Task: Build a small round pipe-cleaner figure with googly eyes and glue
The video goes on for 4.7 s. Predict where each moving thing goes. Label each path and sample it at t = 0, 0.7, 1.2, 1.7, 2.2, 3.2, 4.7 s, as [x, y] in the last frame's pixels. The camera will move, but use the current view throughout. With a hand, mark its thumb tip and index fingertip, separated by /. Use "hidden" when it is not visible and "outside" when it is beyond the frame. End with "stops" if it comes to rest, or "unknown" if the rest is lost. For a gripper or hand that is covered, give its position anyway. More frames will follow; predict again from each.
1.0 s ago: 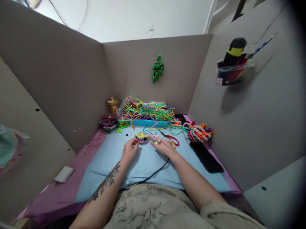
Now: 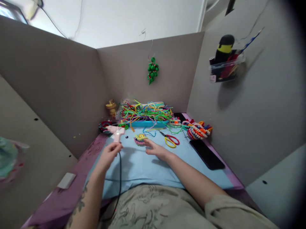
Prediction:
pink hot glue gun: [117, 132] [106, 142] [99, 149] stops
left hand: [122, 147]/[123, 148] [110, 149]/[108, 150] [145, 144]/[147, 149] [144, 146]/[147, 150] [142, 145]/[146, 147] [138, 143]/[142, 146] [138, 143]/[142, 147]
right hand: [145, 151]/[142, 140] [151, 140]/[150, 136] [146, 146]/[144, 146] [147, 147]/[145, 148] [149, 144]/[147, 144] [147, 140]/[146, 140] [152, 140]/[150, 141]

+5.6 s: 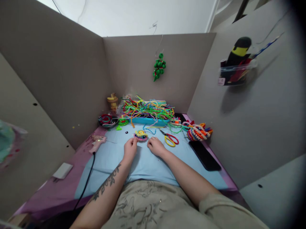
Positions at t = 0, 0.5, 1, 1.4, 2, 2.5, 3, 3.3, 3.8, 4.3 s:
right hand: [149, 145]/[148, 146] [145, 136]/[145, 137] [145, 136]/[144, 137] [147, 134]/[146, 135] [145, 140]/[142, 137] stops

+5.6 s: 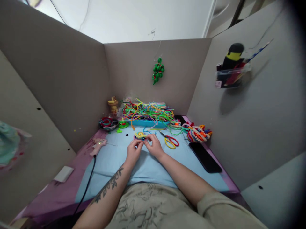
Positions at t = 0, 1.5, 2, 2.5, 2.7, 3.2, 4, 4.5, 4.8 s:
bright red-orange pipe cleaner: hidden hidden hidden hidden hidden hidden [124, 116] [116, 110] [124, 103]
left hand: [142, 143]/[143, 143] [126, 140]/[123, 139] [124, 140]/[119, 140] [130, 139]/[131, 139] [128, 139]/[130, 139] [131, 138]/[129, 137] [124, 117]/[125, 117] [114, 104]/[113, 106] [123, 101]/[121, 102]
right hand: [145, 141]/[145, 139] [138, 139]/[140, 131] [141, 146]/[139, 130] [156, 132]/[155, 132] [155, 136]/[153, 136] [155, 135]/[152, 135] [150, 130]/[148, 131] [151, 128]/[149, 129] [152, 126]/[149, 127]

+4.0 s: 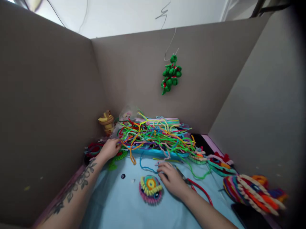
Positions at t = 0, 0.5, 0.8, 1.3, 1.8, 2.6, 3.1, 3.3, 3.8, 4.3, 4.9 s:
bright red-orange pipe cleaner: [120, 142] [110, 136] [119, 132] [137, 158] [154, 157] [142, 150] [141, 150] [144, 153] [113, 168] stops
tangled pile of colorful pipe cleaners: [155, 135] [155, 135] [155, 135] [155, 135] [155, 135] [153, 123] [150, 130] [151, 130] [154, 120] [157, 120] [151, 131]
left hand: [121, 145]/[123, 143] [104, 129]/[104, 130] [115, 129]/[113, 129] [132, 152]/[130, 153] [153, 161]/[157, 153] [139, 153]/[143, 151] [138, 153]/[139, 153] [141, 156]/[142, 157] [141, 158]/[144, 159] [138, 162]/[144, 158] [139, 162]/[146, 157]
right hand: [161, 173]/[157, 173] [162, 169]/[158, 170] [164, 168]/[159, 169] [159, 173]/[154, 175] [159, 159]/[153, 158] [167, 117]/[167, 115] [143, 139]/[138, 128] [141, 133]/[138, 125] [159, 117]/[159, 113] [162, 117]/[163, 116] [148, 140]/[143, 127]

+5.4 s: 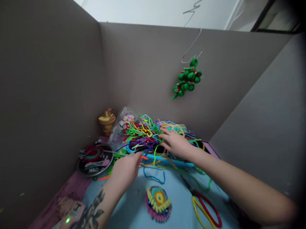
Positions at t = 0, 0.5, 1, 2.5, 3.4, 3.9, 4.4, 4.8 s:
bright red-orange pipe cleaner: [143, 158] [144, 158] [145, 158] [125, 138] [111, 161] stops
light orange pipe cleaner: hidden hidden hidden [179, 106] [107, 153] [99, 154] [72, 156] [53, 177]
light orange pipe cleaner: hidden hidden hidden hidden hidden [129, 107] [90, 145] [127, 159]
tangled pile of colorful pipe cleaners: [157, 134] [158, 132] [160, 128] [161, 137] [158, 135] [162, 138] stops
left hand: [141, 159]/[142, 156] [140, 160]/[143, 156] [141, 160]/[143, 158] [128, 149]/[130, 142] [77, 137]/[78, 139] [78, 136]/[84, 134] [100, 140]/[103, 142] [87, 152]/[93, 155]
right hand: [161, 144]/[156, 137] [147, 126]/[144, 119] [165, 120]/[164, 117] [183, 118]/[182, 118] [133, 124]/[134, 122] [125, 101]/[127, 102] [108, 165]/[98, 142] [144, 181]/[155, 142]

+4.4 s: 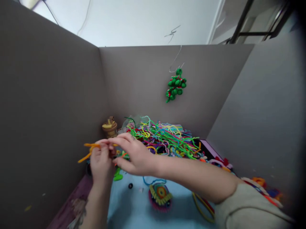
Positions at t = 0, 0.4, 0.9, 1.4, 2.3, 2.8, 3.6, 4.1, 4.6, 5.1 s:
light orange pipe cleaner: [87, 156] [77, 175] outside [137, 225] outside stops
light orange pipe cleaner: [100, 146] [129, 152] outside [168, 198] outside outside outside outside outside outside
left hand: [107, 142]/[110, 143] [101, 148]/[105, 150] [124, 225]/[129, 212] [145, 216]/[146, 212] outside/[171, 226] outside/[168, 223] outside outside outside/[172, 227] outside/[173, 227]
right hand: [116, 160]/[107, 143] [144, 170]/[150, 139] outside [196, 208]/[186, 205] outside/[172, 220] outside/[181, 222] outside outside outside outside

